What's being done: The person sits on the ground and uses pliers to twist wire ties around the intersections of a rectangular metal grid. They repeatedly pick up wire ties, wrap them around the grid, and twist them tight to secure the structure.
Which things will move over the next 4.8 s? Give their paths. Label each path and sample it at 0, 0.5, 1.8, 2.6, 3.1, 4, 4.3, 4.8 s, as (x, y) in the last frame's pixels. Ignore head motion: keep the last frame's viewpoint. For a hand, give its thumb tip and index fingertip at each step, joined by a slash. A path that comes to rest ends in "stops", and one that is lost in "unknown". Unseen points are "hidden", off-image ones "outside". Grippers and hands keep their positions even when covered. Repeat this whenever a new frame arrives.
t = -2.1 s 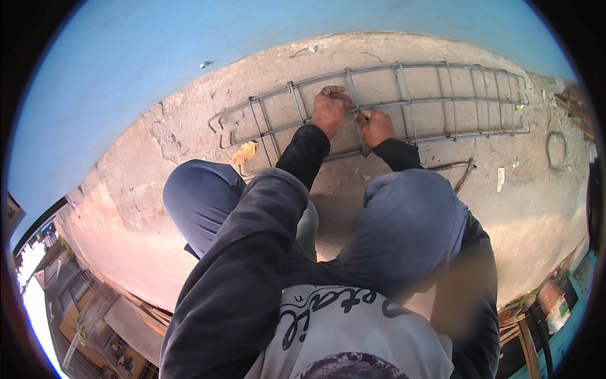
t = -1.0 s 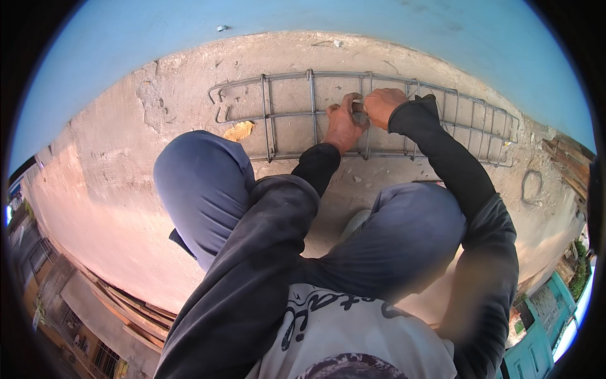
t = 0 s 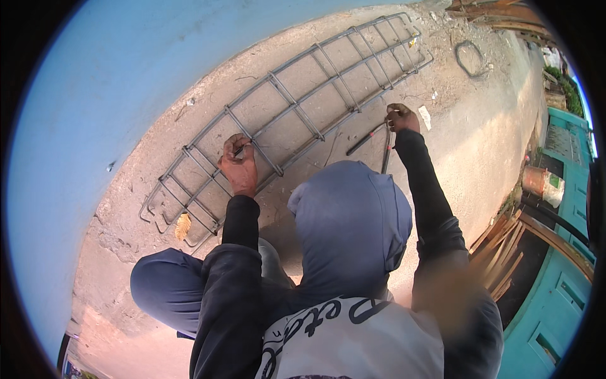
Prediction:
steel pliers with red-banded dark handles: (382, 135) (370, 133) (263, 123) (272, 130) (271, 125) (278, 132) (280, 122) (280, 124)
thin wire tie: (252, 149) (245, 149) (247, 139) stops
left hand: (251, 147)/(243, 138) (237, 151)/(232, 139) (243, 144)/(240, 130) (250, 127)/(264, 115) (244, 127)/(260, 118) (252, 116)/(270, 111) (258, 112)/(270, 107) (257, 120)/(269, 116)
right hand: (386, 108)/(388, 107) (355, 143)/(381, 141) (292, 108)/(272, 105) (289, 130)/(302, 123) (298, 118)/(305, 108) (292, 130)/(319, 139) (305, 133)/(317, 126) (299, 137)/(315, 122)

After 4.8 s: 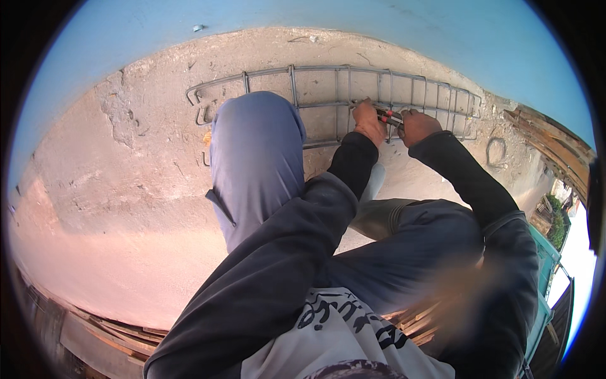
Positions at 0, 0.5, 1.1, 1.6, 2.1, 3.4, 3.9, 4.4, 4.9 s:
steel pliers with red-banded dark handles: (386, 116) (393, 134) (426, 110) (551, 167) (572, 195) (384, 123) (417, 125) (464, 117) (464, 117)
thin wire tie: (351, 104) (357, 115) (348, 110) (350, 114) (352, 116) (352, 108) hidden hidden hidden
left hand: (364, 98)/(374, 102) (361, 125)/(357, 124) (349, 108)/(351, 115) (350, 111)/(351, 118) (352, 113)/(353, 120) (359, 115)/(359, 120) (366, 93)/(367, 99) (408, 90)/(412, 98) (421, 90)/(422, 93)
right hand: (393, 135)/(405, 133) (416, 151)/(411, 159) (437, 153)/(423, 135) (525, 216)/(536, 178) (552, 202)/(564, 164) (386, 141)/(394, 144) (416, 136)/(410, 134) (415, 99)/(402, 90) (421, 78)/(413, 80)

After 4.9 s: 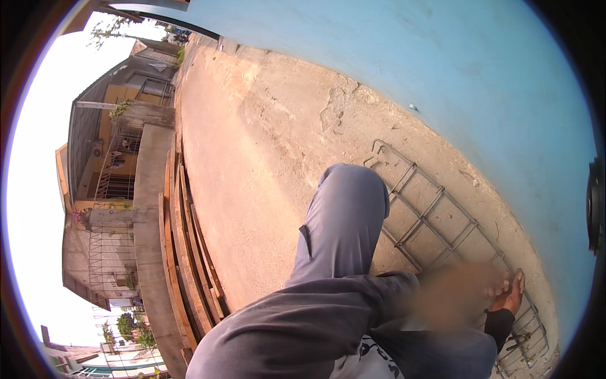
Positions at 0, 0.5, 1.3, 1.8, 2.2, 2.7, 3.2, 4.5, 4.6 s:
thin wire tie: hidden hidden (519, 255) (498, 257) (498, 250) (497, 249) (497, 251) (502, 256) (503, 256)
left hand: (507, 280)/(505, 283) (498, 277)/(502, 271) (496, 246)/(497, 239) (506, 246)/(505, 244) (507, 235)/(508, 234) (496, 251)/(498, 247) (495, 251)/(497, 244) (496, 251)/(502, 245) (496, 251)/(503, 246)
right hand: (519, 274)/(514, 272) (524, 238)/(516, 239) (513, 265)/(510, 261) (494, 267)/(493, 260) (497, 256)/(496, 252) (499, 248)/(492, 256) (498, 250)/(497, 259) (501, 265)/(502, 263) (503, 265)/(504, 262)

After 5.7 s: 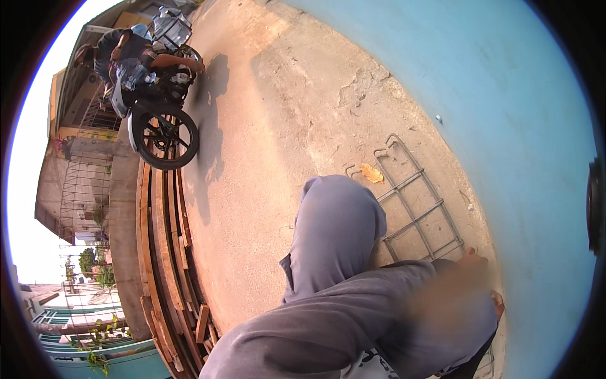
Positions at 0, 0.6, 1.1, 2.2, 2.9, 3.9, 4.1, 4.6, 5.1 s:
steel pliers with red-banded dark handles: (471, 356) (471, 356) (471, 356) (479, 356) (498, 289) (496, 297) (494, 299) (499, 298) (493, 312)
left hand: (474, 273)/(478, 271) (469, 277)/(474, 272) (471, 273)/(473, 271) (473, 269)/(478, 265) (473, 273)/(471, 271) (489, 300)/(496, 293) (494, 297)/(502, 287) (495, 300)/(503, 294) (491, 313)/(498, 310)
right hand: (480, 283)/(480, 285) (487, 280)/(490, 276) (513, 341)/(516, 333) (466, 361)/(472, 351) (500, 295)/(500, 287) (503, 313)/(515, 293) (500, 316)/(510, 307) (509, 314)/(516, 295) (488, 324)/(490, 331)

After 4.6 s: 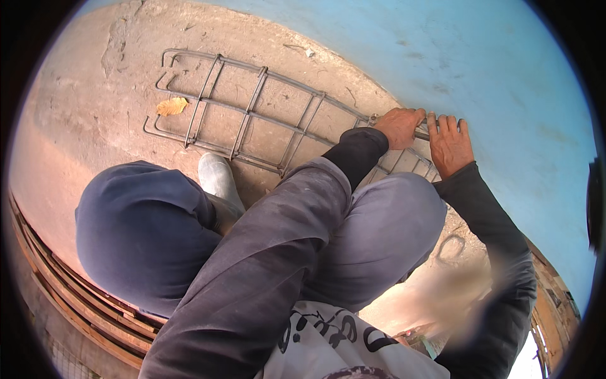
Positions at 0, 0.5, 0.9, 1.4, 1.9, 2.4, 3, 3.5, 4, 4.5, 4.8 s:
steel pliers with red-banded dark handles: (415, 129) (418, 145) (418, 142) (415, 151) (388, 156) (381, 161) (400, 162) stops
left hand: (412, 132)/(418, 123) (416, 147)/(422, 141) (412, 145)/(420, 138) (408, 150)/(412, 141) (366, 112)/(373, 107) (366, 120)/(370, 118) (367, 116)/(365, 115) (363, 117)/(360, 115) (382, 106)/(379, 109) (369, 118)/(369, 115) (361, 120)/(362, 117)
right hand: (440, 141)/(436, 118) (423, 162)/(431, 167) (428, 155)/(439, 165) (423, 165)/(423, 167) (400, 203)/(400, 187) (377, 198)/(384, 182) (367, 137)/(364, 142) (370, 128)/(366, 136) (387, 136)/(397, 129) (382, 122)/(383, 124) (364, 145)/(362, 149)

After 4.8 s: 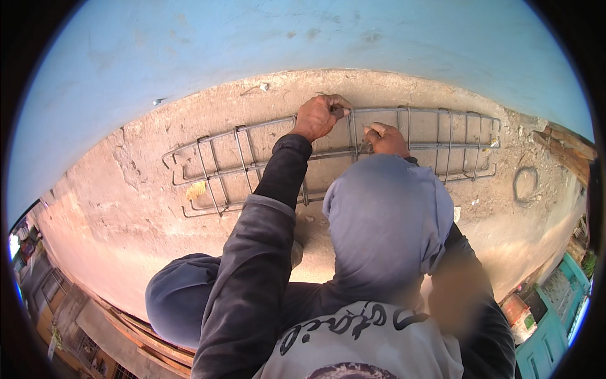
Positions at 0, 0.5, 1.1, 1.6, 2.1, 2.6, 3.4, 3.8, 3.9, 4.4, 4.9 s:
thin wire tie: hidden (338, 97) (364, 117) (357, 114) (355, 113) (352, 121) (357, 118) (353, 119) (350, 117) (357, 118) (366, 109)
left hand: (350, 113)/(351, 109) (341, 93)/(342, 90) (355, 101)/(351, 101) (353, 91)/(351, 93) (348, 92)/(349, 97) (342, 115)/(347, 117) (345, 114)/(350, 110) (346, 115)/(350, 111) (339, 113)/(338, 108) (352, 112)/(353, 106) (355, 111)/(355, 108)
right hand: (368, 134)/(372, 137) (372, 147)/(374, 150) (376, 132)/(376, 129) (361, 122)/(364, 119) (355, 122)/(357, 123) (356, 120)/(358, 120) (354, 120)/(357, 121) (354, 122)/(358, 123) (354, 121)/(357, 122) (358, 123)/(356, 118) (374, 104)/(378, 105)

